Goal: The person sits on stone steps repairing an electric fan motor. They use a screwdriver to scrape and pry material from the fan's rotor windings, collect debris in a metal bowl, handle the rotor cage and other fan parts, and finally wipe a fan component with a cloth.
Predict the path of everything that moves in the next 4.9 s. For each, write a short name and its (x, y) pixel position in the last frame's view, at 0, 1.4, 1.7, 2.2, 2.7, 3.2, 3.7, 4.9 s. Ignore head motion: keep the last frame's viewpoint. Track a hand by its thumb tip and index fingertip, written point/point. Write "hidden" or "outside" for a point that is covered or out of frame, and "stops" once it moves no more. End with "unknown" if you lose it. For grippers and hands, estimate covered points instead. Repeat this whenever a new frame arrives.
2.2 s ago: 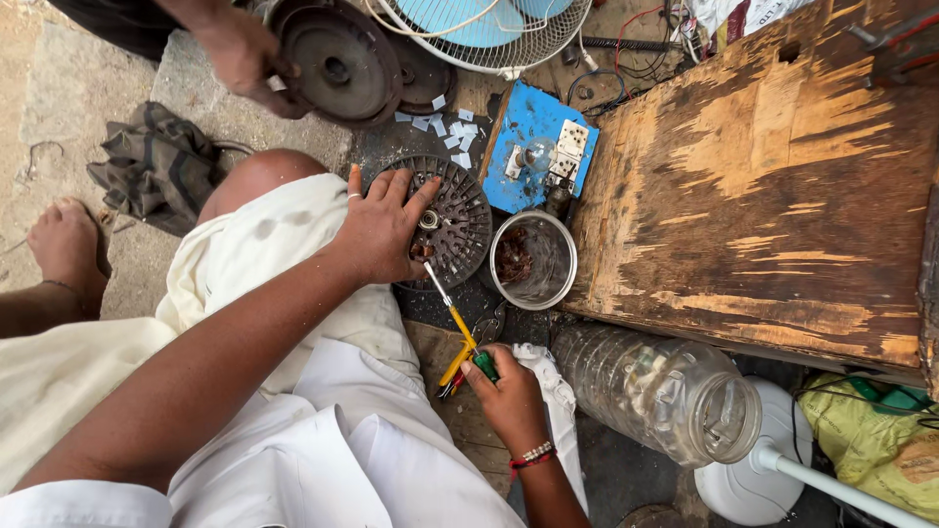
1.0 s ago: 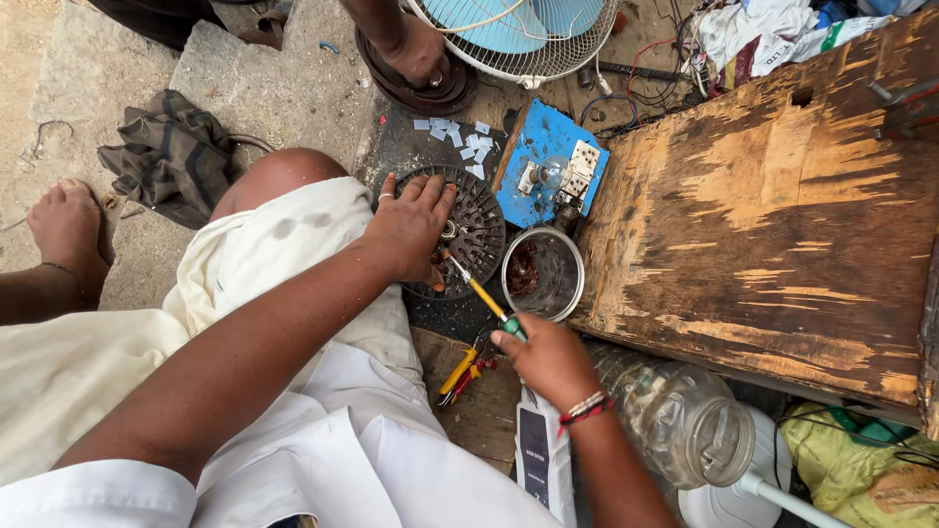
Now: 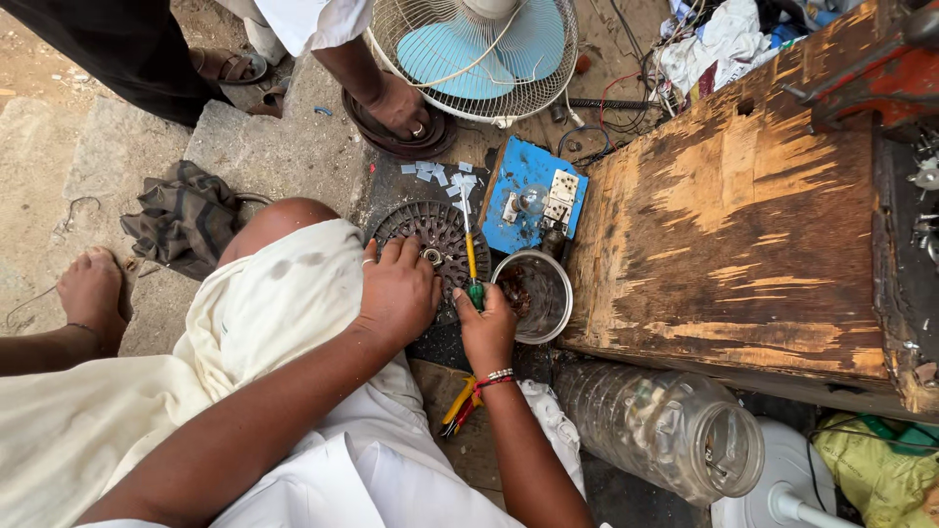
screwdriver with green handle and yellow shaft: (471, 255) (447, 366) (454, 364) (449, 339) (470, 335) (485, 324) (544, 342) (581, 333)
left hand: (437, 282)/(421, 268) (405, 315)/(447, 233) (421, 315)/(452, 230) (428, 318)/(435, 230) (427, 324)/(434, 229) (450, 318)/(456, 260) (438, 296)/(444, 273) (512, 301)/(522, 262)
right hand: (457, 290)/(470, 302) (452, 412)/(463, 396) (456, 407)/(464, 399) (445, 381)/(447, 379) (470, 369)/(482, 362) (491, 351)/(501, 331) (548, 384)/(563, 364) (567, 377)/(574, 358)

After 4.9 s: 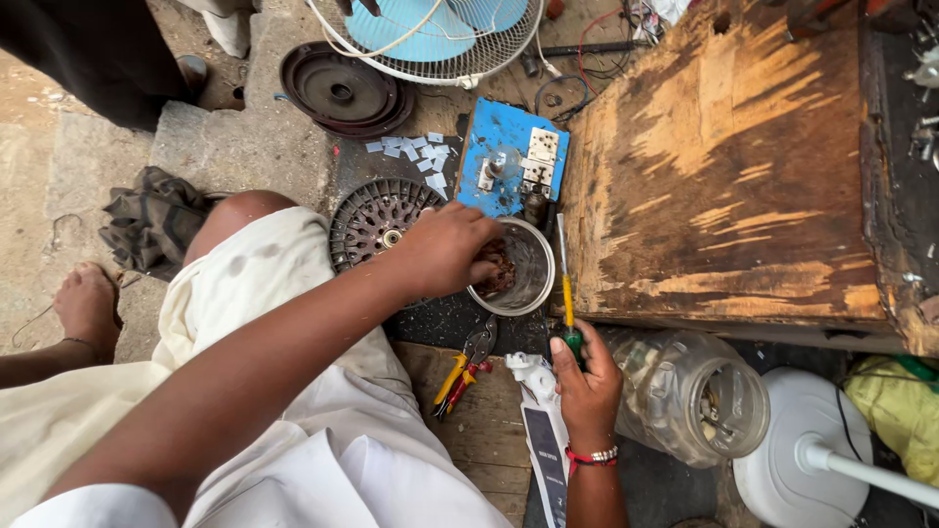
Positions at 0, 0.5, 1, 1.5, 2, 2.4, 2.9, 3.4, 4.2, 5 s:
screwdriver with green handle and yellow shaft: (568, 298) (456, 342) (450, 334) (445, 317) (462, 301) (452, 268) (494, 304) (473, 277) (446, 292) (448, 313)
left hand: (488, 271)/(495, 229) (382, 300)/(404, 212) (398, 291)/(417, 208) (405, 296)/(417, 198) (411, 299)/(419, 207) (413, 297)/(422, 206) (417, 293)/(415, 208) (410, 274)/(417, 256) (407, 242)/(401, 228) (386, 294)/(391, 223)
right hand: (556, 345)/(564, 324) (470, 387)/(478, 368) (456, 372)/(468, 356) (445, 352)/(458, 340) (474, 332)/(487, 317) (470, 288)/(486, 277) (518, 341)/(530, 312) (477, 316)/(489, 299) (448, 326)/(459, 311) (454, 353)/(463, 336)

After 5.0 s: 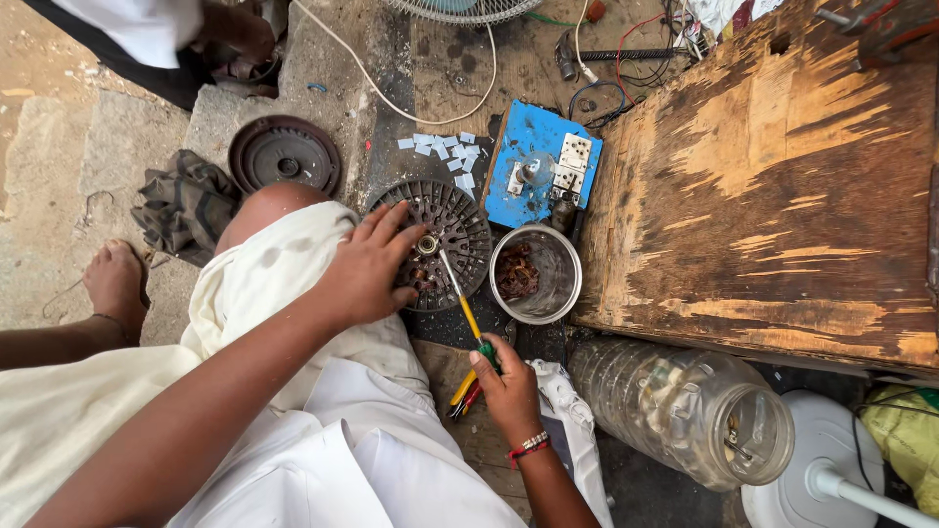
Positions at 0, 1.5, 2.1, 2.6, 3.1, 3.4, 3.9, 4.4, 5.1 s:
screwdriver with green handle and yellow shaft: (469, 315) (465, 347) (468, 338) (458, 343) (465, 338) (481, 332) (497, 301) (519, 302) (490, 298)
left hand: (411, 294)/(421, 224) (425, 296)/(439, 212) (425, 288)/(433, 208) (425, 299)/(424, 200) (432, 299)/(422, 199) (436, 298)/(424, 200) (439, 296)/(426, 205) (447, 280)/(451, 257) (443, 279)/(436, 269)
right hand: (474, 356)/(483, 339) (466, 387)/(476, 372) (473, 377)/(485, 359) (453, 380)/(464, 366) (460, 377)/(473, 365) (483, 372)/(493, 361) (514, 332)/(529, 309) (532, 342)/(549, 322) (498, 328)/(508, 321)

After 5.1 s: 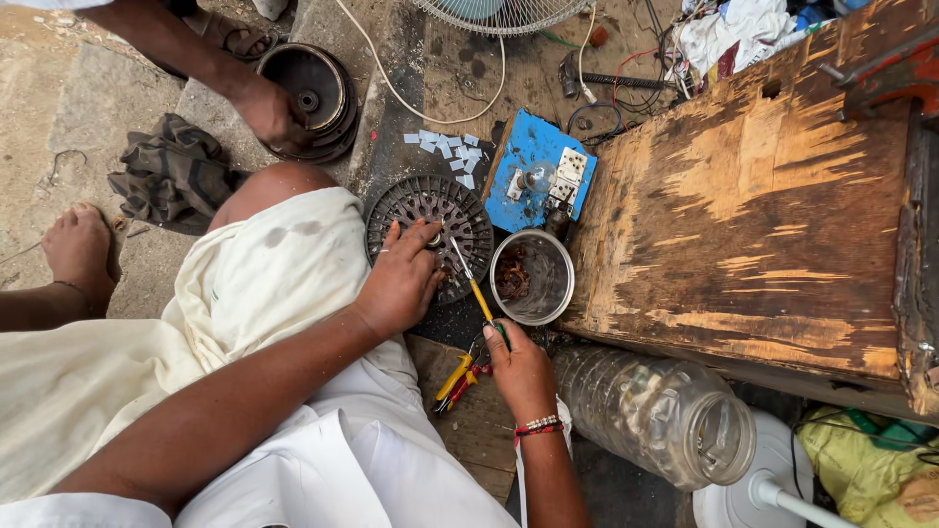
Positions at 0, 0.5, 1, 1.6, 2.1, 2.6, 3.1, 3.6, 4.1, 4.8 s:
screwdriver with green handle and yellow shaft: (481, 299) (472, 300) (465, 308) (425, 314) (465, 346) (446, 337) (473, 320) (496, 309) (463, 268) (458, 290)
left hand: (439, 276)/(434, 266) (432, 284)/(429, 273) (420, 271)/(412, 267) (528, 308)/(527, 282) (384, 271)/(396, 205) (413, 292)/(445, 208) (430, 301)/(438, 207) (435, 290)/(441, 220) (436, 272)/(434, 259) (476, 243)/(458, 240)
right hand: (488, 329)/(496, 322) (479, 330)/(485, 327) (467, 332)/(477, 325) (439, 360)/(448, 350) (473, 381)/(479, 369) (449, 366)/(454, 362) (481, 348)/(486, 350) (515, 332)/(534, 323) (469, 296)/(473, 313) (458, 302)/(467, 312)

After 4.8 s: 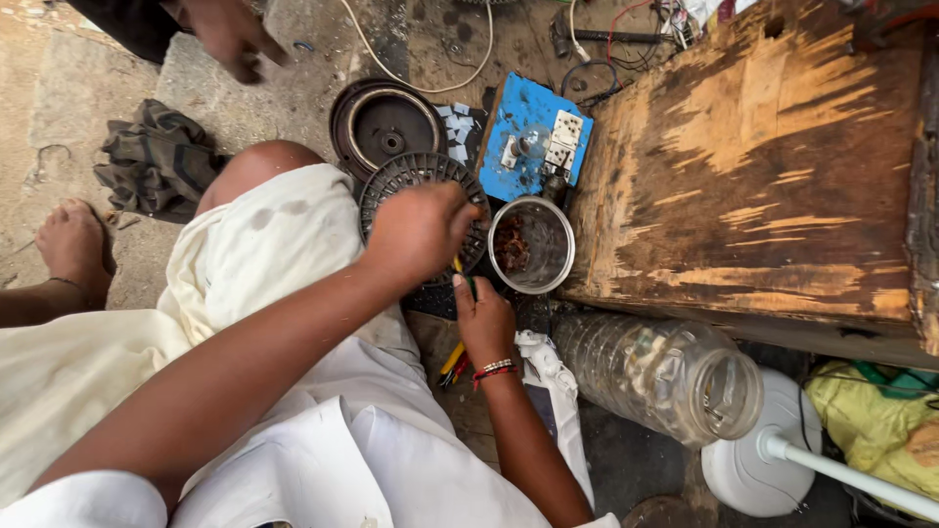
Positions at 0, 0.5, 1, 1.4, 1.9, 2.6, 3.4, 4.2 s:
screwdriver with green handle and yellow shaft: (458, 264) (478, 269) (336, 241) (329, 259) (474, 220) (488, 227) (459, 219) (479, 240)
dark slotted motor core with shaft: (425, 214) (425, 214) (425, 214) (429, 216) (535, 221) (544, 246) (525, 227) (530, 235)
left hand: (472, 213)/(453, 211) (408, 170)/(400, 158) (324, 195)/(345, 197) (348, 200)/(357, 211) (539, 205)/(510, 214) (533, 225)/(514, 213) (502, 208)/(483, 206) (507, 263)/(500, 208)
right hand: (458, 276)/(468, 286) (482, 303)/(470, 312) (425, 248)/(445, 220) (430, 221)/(450, 200) (532, 231)/(548, 204) (515, 279)/(530, 255) (538, 247)/(557, 229) (568, 220)/(547, 206)

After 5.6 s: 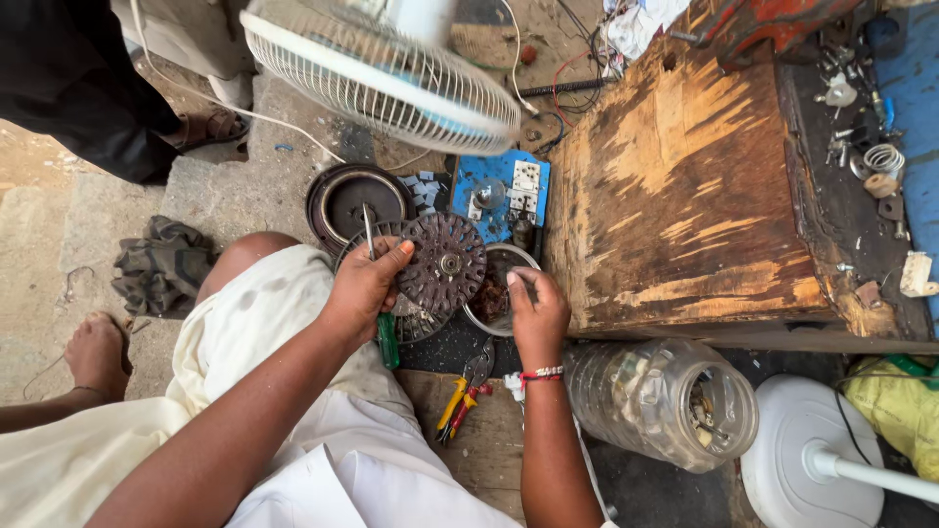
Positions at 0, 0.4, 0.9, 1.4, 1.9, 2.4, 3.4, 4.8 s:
screwdriver with green handle and yellow shaft: (379, 287) (389, 296) (382, 305) (378, 306) (310, 282) (315, 300) (358, 291) (463, 308)
dark slotted motor core with shaft: (445, 263) (455, 281) (449, 279) (445, 278) (445, 268) (442, 256) (428, 261) (419, 278)
left hand: (407, 246)/(409, 257) (427, 261)/(428, 270) (415, 262)/(417, 275) (406, 260)/(409, 273) (328, 228)/(336, 242) (338, 245)/(347, 251) (402, 234)/(402, 252) (421, 268)/(416, 263)
right hand: (515, 277)/(520, 271) (478, 268)/(474, 250) (485, 267)/(473, 254) (495, 273)/(472, 262) (456, 265)/(467, 255) (463, 238)/(465, 232) (456, 246)/(449, 245) (467, 356)/(471, 355)

